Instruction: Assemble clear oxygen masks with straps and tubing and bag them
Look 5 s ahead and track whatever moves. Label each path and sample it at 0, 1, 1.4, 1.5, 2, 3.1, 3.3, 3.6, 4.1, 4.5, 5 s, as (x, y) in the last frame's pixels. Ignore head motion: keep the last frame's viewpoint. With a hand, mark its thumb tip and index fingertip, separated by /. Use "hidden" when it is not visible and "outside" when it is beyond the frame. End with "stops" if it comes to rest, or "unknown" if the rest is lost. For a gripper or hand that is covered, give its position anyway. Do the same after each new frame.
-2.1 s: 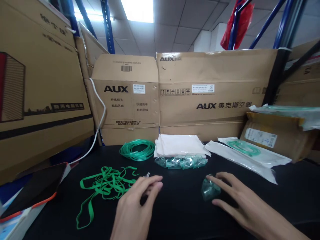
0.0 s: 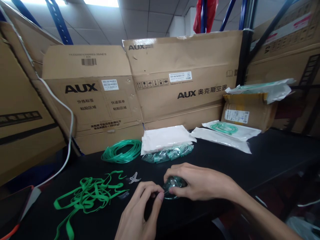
clear green oxygen mask: (174, 187) (174, 189) (170, 183) (170, 183) (169, 184) (168, 191) (168, 191) (168, 194) (168, 195) (167, 201) (167, 201)
metal nose clip: hidden hidden (158, 179) (157, 176) (162, 181) (162, 185) (162, 184) (163, 186) (162, 189) (163, 191) (162, 191)
left hand: (160, 192)/(164, 195) (162, 193)/(165, 196) (159, 184)/(155, 193) (157, 181)/(158, 188) (158, 186)/(164, 186) (161, 187)/(162, 187) (160, 188)/(164, 189) (161, 188)/(162, 192) (160, 190)/(163, 191) (159, 191)/(161, 197) (159, 190)/(161, 196)
right hand: (171, 193)/(164, 186) (169, 196)/(162, 186) (165, 194)/(162, 181) (163, 196)/(160, 178) (161, 180)/(167, 178) (158, 183)/(160, 182) (158, 181)/(163, 183) (158, 182)/(161, 185) (159, 194)/(165, 185) (160, 197)/(164, 197) (159, 198)/(163, 197)

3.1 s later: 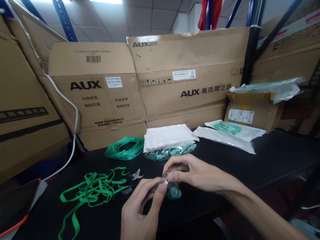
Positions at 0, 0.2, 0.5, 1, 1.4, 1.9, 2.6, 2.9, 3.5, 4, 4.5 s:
clear green oxygen mask: (172, 188) (172, 188) (172, 191) (171, 192) (171, 197) (171, 197) (171, 196) (170, 195) stops
metal nose clip: (166, 182) (166, 181) (167, 182) (166, 185) (167, 188) (166, 188) (167, 190) (169, 193) stops
left hand: (165, 183)/(166, 184) (164, 184)/(167, 185) (165, 184)/(166, 188) (163, 186)/(166, 188) (163, 187)/(165, 194) (162, 187)/(165, 192) (164, 192)/(166, 195) (163, 194)/(167, 198) (164, 196)/(169, 199) (163, 195)/(168, 200) (163, 196)/(167, 202)
right hand: (163, 179)/(164, 179) (162, 178)/(167, 180) (163, 178)/(165, 181) (163, 190)/(169, 182) (165, 193)/(168, 194) (163, 193)/(167, 193) (164, 193)/(168, 194) (168, 191)/(168, 196) (170, 192)/(167, 201) stops

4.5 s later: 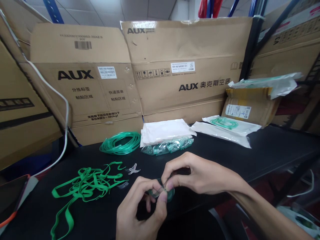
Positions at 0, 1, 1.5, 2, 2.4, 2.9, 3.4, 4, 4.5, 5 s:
clear green oxygen mask: (165, 191) (177, 188) (179, 188) (179, 193) (178, 194) (179, 195) (180, 199) (180, 197) (183, 201) (181, 200)
left hand: (159, 190)/(163, 196) (164, 191)/(174, 189) (167, 194)/(174, 193) (168, 197)/(177, 198) (169, 200)/(179, 211) (171, 201)/(180, 211) (173, 203)/(179, 209) (178, 207)/(181, 208) (183, 215)/(183, 216) (182, 212)/(182, 211)
right hand: (165, 189)/(162, 195) (188, 197)/(182, 211) (185, 202)/(182, 204) (186, 205)/(186, 219) (187, 200)/(188, 221) (187, 198)/(187, 222) (184, 205)/(185, 218) (184, 207)/(178, 196) (190, 208)/(184, 212) (188, 212)/(180, 211)

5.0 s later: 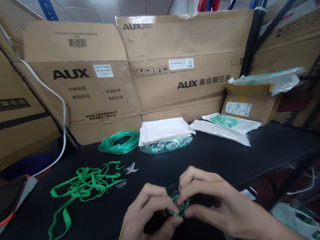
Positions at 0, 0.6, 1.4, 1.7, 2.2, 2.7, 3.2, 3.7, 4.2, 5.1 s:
clear green oxygen mask: (177, 201) (174, 200) (175, 202) (179, 206) (186, 210) (175, 187) (172, 187) (174, 197) (176, 197) (186, 185)
metal nose clip: hidden hidden hidden hidden hidden hidden hidden (168, 194) (168, 194) (177, 182)
green elastic strap: hidden hidden hidden hidden hidden hidden hidden hidden (97, 181) (124, 143)
left hand: (178, 212)/(178, 212) (170, 207)/(179, 221) (177, 211)/(175, 212) (170, 206)/(173, 216) (183, 219)/(180, 218) (171, 173)/(174, 174) (153, 192)/(154, 191) (90, 196)/(97, 186) (94, 191)/(104, 182) (125, 147)/(124, 146)
right hand: (184, 213)/(175, 212) (178, 203)/(188, 223) (176, 205)/(187, 225) (179, 213)/(189, 231) (183, 212)/(191, 226) (174, 187)/(168, 169) (174, 184)/(166, 165) (183, 198)/(162, 185) (183, 198)/(162, 185) (188, 187)/(172, 174)

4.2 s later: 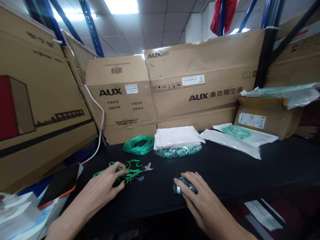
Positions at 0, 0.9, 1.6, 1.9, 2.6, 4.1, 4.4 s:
clear green oxygen mask: (183, 186) (191, 179) (202, 172) (202, 172) (202, 172) (193, 176) (191, 181)
metal nose clip: (178, 189) (185, 181) hidden hidden hidden hidden hidden
green elastic strap: (125, 172) (150, 144) (168, 187) (172, 189) (175, 187) (169, 175) (168, 176)
left hand: (123, 179)/(128, 174) (150, 147)/(149, 146) (153, 188)/(158, 174) (166, 193)/(175, 195) (168, 193)/(175, 184) (178, 186)/(181, 187) (178, 187)/(180, 189)
right hand: (190, 195)/(173, 181) (194, 186)/(181, 173) (202, 180)/(190, 165) (188, 205)/(178, 196) (191, 196)/(192, 204) (196, 173)/(188, 170) (196, 177)/(185, 174)

